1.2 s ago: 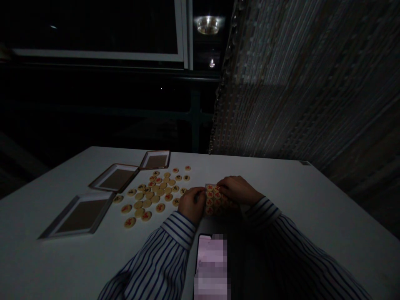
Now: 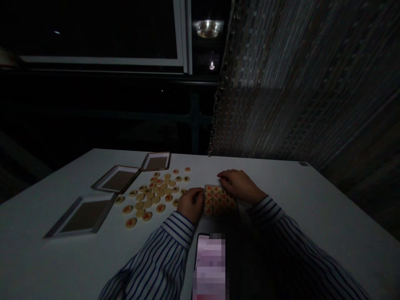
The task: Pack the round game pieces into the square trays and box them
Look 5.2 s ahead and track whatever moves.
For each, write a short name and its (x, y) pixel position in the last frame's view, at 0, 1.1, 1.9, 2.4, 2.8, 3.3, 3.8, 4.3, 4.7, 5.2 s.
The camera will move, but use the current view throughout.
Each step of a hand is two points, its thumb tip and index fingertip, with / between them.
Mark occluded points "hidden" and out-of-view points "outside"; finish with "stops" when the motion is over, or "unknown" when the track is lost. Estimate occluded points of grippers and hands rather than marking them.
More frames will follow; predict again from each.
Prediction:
round wooden game piece with red character: (159, 182) (159, 182) (159, 182) (157, 181) (157, 179) (153, 167) (167, 166) (186, 171) (200, 179) (211, 184)
left hand: (202, 193)/(204, 190) (160, 184)/(160, 180) (146, 181)/(150, 176) (148, 181)/(153, 178) (149, 180)/(152, 176) (145, 169)/(146, 163) (157, 172)/(159, 163) (181, 179)/(183, 169) (198, 185)/(201, 176) (211, 190)/(211, 183)
right hand: (221, 179)/(218, 177) (196, 175)/(193, 175) (156, 173)/(154, 176) (156, 175)/(153, 178) (155, 175)/(152, 177) (152, 164)/(148, 163) (162, 165)/(161, 163) (186, 173)/(183, 172) (204, 179)/(200, 178) (217, 185)/(213, 183)

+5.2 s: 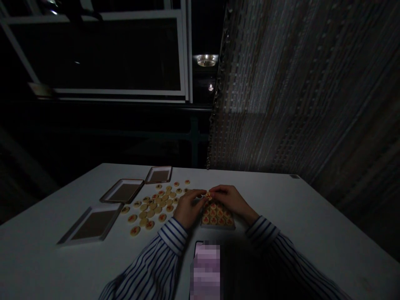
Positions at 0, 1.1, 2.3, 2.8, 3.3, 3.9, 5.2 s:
round wooden game piece with red character: (208, 195) (210, 203) (209, 199) (206, 198) (208, 197) (219, 189) (221, 198)
left hand: (207, 199)/(207, 193) (209, 202)/(210, 201) (208, 200)/(208, 200) (205, 200)/(205, 198) (204, 199)/(205, 198) (203, 203)/(203, 200) (202, 204)/(203, 201)
right hand: (212, 194)/(209, 193) (211, 200)/(206, 199) (209, 200)/(207, 198) (209, 203)/(205, 194) (211, 201)/(207, 193) (220, 192)/(218, 187) (222, 201)/(220, 198)

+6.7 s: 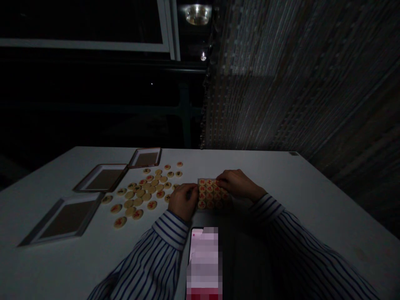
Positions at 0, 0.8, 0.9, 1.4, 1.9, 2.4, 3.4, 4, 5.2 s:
left hand: (196, 189)/(198, 187) (196, 188)/(197, 187) (196, 189)/(197, 187) (196, 189)/(197, 187) (196, 189)/(197, 187) (190, 188)/(190, 183) (162, 172)/(161, 165) (167, 168)/(166, 163) (166, 160)/(166, 155)
right hand: (219, 183)/(217, 182) (219, 183)/(217, 182) (219, 183)/(217, 182) (222, 175)/(219, 174) (221, 175)/(218, 175) (220, 172)/(215, 169) (190, 160)/(187, 161) (173, 159)/(171, 159) (175, 158)/(169, 158)

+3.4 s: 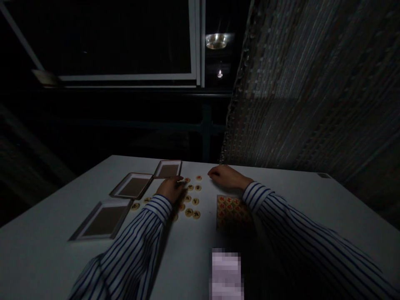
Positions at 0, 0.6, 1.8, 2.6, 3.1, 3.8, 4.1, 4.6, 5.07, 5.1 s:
round wooden game piece with red character: (187, 179) hidden (188, 174) (209, 184) (228, 198) (233, 205) (233, 207) stops
left hand: (184, 185)/(183, 179) (187, 181)/(186, 176) (188, 174)/(188, 169) (208, 188)/(209, 179) (229, 201)/(228, 191) (234, 210)/(234, 200) (235, 212)/(234, 201) (231, 208)/(232, 203) stops
right hand: (211, 176)/(207, 176) (194, 173)/(192, 173) (196, 172)/(191, 172) (221, 181)/(215, 179) (240, 198)/(235, 196) (240, 206)/(237, 203) (238, 208)/(236, 205) stops

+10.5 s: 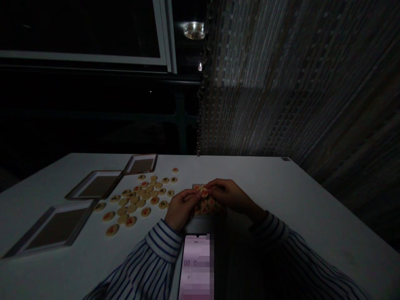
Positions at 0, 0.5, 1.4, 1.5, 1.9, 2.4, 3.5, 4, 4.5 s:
round wooden game piece with red character: (204, 193) (204, 194) (205, 195) (204, 194) (203, 198) (204, 195) (212, 183) (220, 178) (219, 180)
left hand: (202, 194)/(201, 194) (201, 193)/(201, 193) (203, 195)/(202, 193) (203, 195)/(202, 193) (202, 195)/(201, 194) (201, 193)/(202, 192) (193, 191)/(193, 188) (193, 194)/(194, 189) (193, 194)/(194, 189)
right hand: (208, 191)/(205, 190) (208, 193)/(202, 189) (207, 191)/(202, 190) (207, 191)/(201, 190) (206, 194)/(198, 190) (206, 192)/(200, 189) (214, 189)/(209, 180) (221, 180)/(218, 178) (220, 181)/(218, 181)

